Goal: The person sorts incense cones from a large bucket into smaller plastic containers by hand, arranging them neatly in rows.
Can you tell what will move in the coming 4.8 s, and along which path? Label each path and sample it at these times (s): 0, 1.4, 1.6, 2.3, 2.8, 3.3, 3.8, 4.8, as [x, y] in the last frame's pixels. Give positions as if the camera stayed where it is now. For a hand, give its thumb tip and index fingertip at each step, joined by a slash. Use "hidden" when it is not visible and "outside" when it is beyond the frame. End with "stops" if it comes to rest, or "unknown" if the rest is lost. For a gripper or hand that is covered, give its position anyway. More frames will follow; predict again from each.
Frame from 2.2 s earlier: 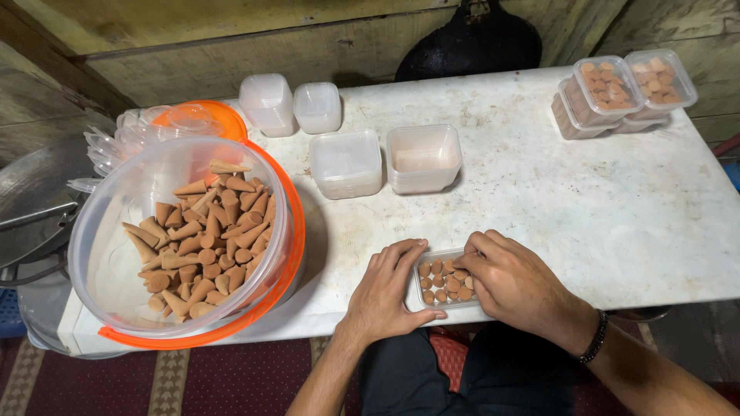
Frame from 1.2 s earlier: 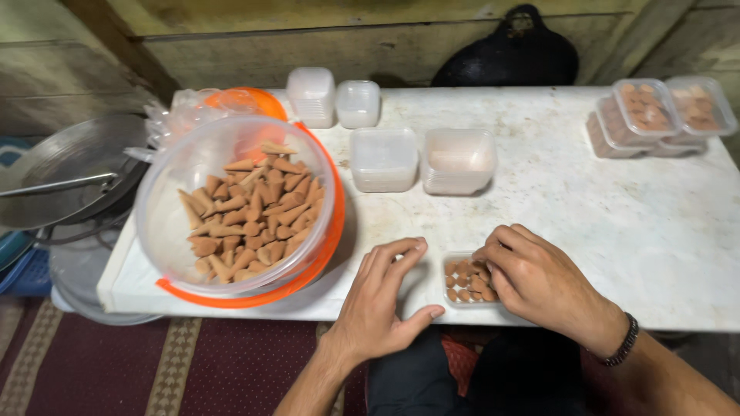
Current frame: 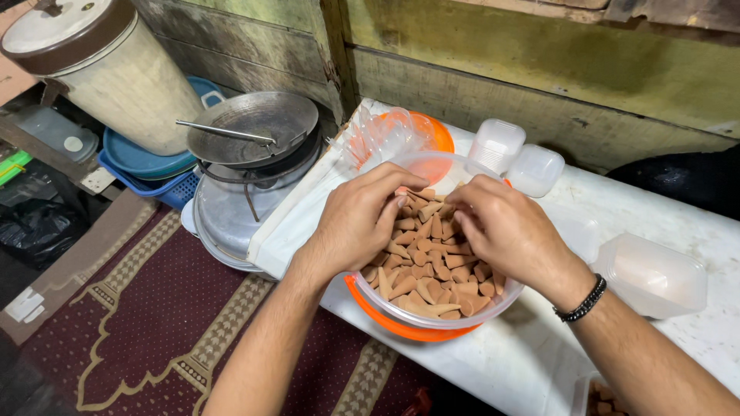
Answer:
brown incense cone: hidden [534, 271] [631, 349] outside outside hidden hidden hidden
left hand: [403, 197]/[424, 186] [400, 227]/[412, 216] [542, 316]/[556, 302] outside outside outside outside outside
right hand: [463, 214]/[456, 206] [543, 264]/[536, 247] [639, 343]/[616, 320] outside outside outside outside outside

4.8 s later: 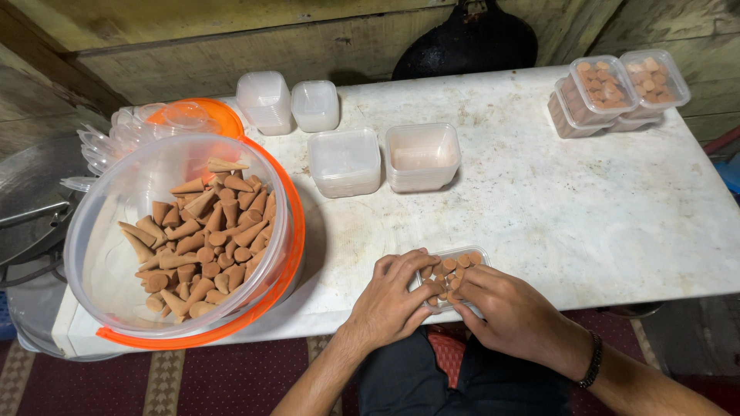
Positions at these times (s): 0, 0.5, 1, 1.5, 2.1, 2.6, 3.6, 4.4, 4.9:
left hand: [439, 304]/[436, 291] [439, 305]/[438, 291] [440, 305]/[436, 287] [440, 310]/[434, 292] [436, 305]/[431, 278] [439, 306]/[430, 274] [444, 313]/[431, 269] [226, 295]/[205, 271] [144, 212]/[138, 191]
right hand: [454, 304]/[454, 304] [448, 301]/[454, 297] [455, 297]/[459, 298] [460, 269]/[459, 266] [436, 272]/[439, 277] [451, 269]/[444, 270] [472, 267]/[459, 262] [321, 238]/[305, 235] [191, 172]/[173, 174]

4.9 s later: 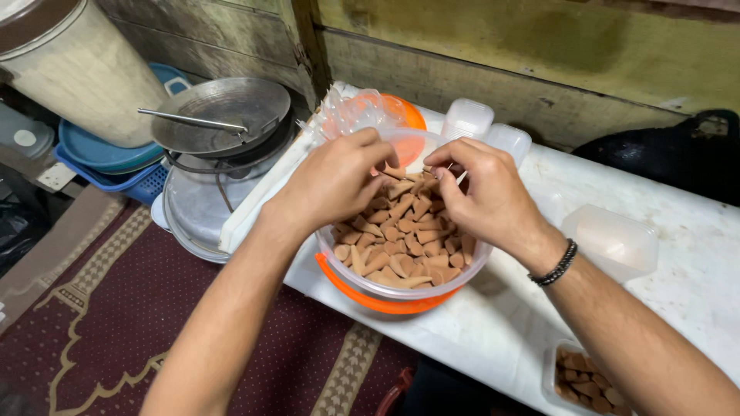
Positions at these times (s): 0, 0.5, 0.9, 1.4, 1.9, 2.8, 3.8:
left hand: [382, 182]/[390, 164] [415, 172]/[409, 166] [405, 171]/[402, 172] [396, 174]/[394, 172] [403, 198]/[423, 134] [377, 170]/[378, 167] [376, 179]/[378, 166]
right hand: [443, 170]/[429, 165] [447, 177]/[431, 175] [448, 178]/[432, 176] [446, 181]/[432, 177] [428, 190]/[420, 186] [425, 209]/[417, 190] [430, 198]/[430, 177]

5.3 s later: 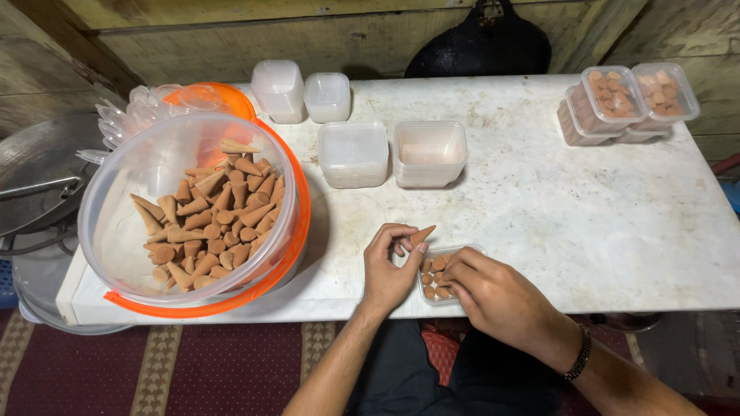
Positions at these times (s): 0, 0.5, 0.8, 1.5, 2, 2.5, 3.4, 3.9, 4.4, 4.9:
brown incense cone: [421, 236] [421, 236] [421, 235] [439, 256] [450, 262] hidden hidden hidden hidden hidden
left hand: [422, 244]/[417, 235] [423, 245]/[416, 236] [424, 245]/[417, 236] [443, 265]/[438, 241] [421, 256]/[418, 240] [419, 263]/[418, 244] [422, 263]/[420, 245] [429, 271]/[425, 243] [417, 264]/[424, 240] [421, 266]/[423, 240]
right hand: [456, 286]/[444, 283] [446, 292]/[449, 290] [447, 291]/[445, 289] [455, 266]/[449, 268] [452, 273]/[447, 264] [441, 278]/[439, 274] [437, 282]/[440, 285] [439, 283]/[441, 283] [430, 279]/[434, 282] [431, 274]/[433, 275]

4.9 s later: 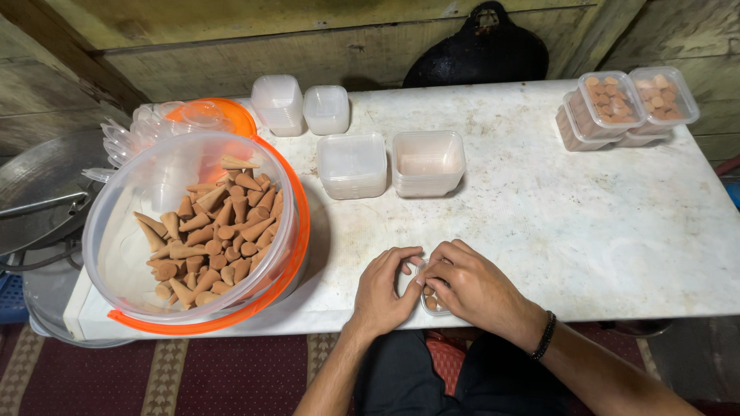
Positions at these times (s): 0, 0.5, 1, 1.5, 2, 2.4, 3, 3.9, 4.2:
left hand: [420, 276]/[421, 250] [422, 276]/[423, 260] [421, 275]/[423, 262] [422, 276]/[424, 262] [422, 275]/[424, 263] [428, 281]/[426, 264] [429, 281]/[426, 265] [399, 279]/[396, 257] [316, 313]/[313, 288]
right hand: [430, 284]/[432, 284] [444, 274]/[441, 272] [451, 302]/[453, 299] [442, 294]/[447, 288] [435, 291]/[443, 287] [436, 293]/[437, 281] [441, 291]/[440, 280] [427, 284]/[420, 271] [359, 250]/[351, 245]

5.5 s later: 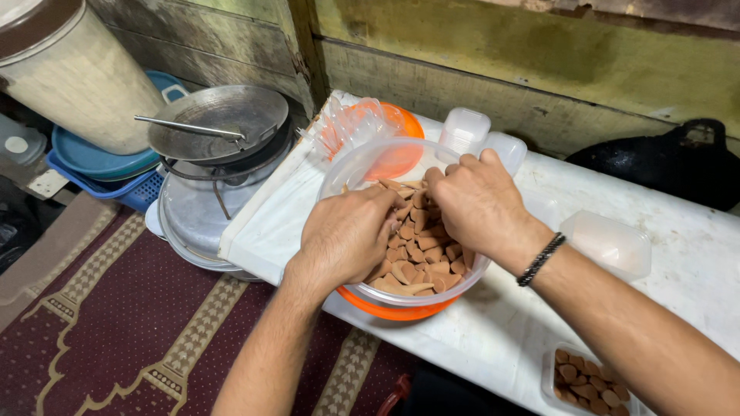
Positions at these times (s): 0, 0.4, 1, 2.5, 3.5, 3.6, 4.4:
brown incense cone: hidden [535, 261] [650, 401] [580, 386] hidden hidden hidden
left hand: [392, 221]/[393, 210] [388, 215]/[401, 201] [581, 361]/[598, 338] [572, 368]/[585, 352] [570, 367]/[584, 351] [572, 364]/[584, 349] [605, 373]/[615, 349]
right hand: [449, 202]/[443, 189] [546, 270]/[517, 252] [667, 409]/[647, 378] [571, 395]/[580, 393] [613, 400]/[620, 389] [614, 400]/[620, 386] [635, 372]/[642, 361]

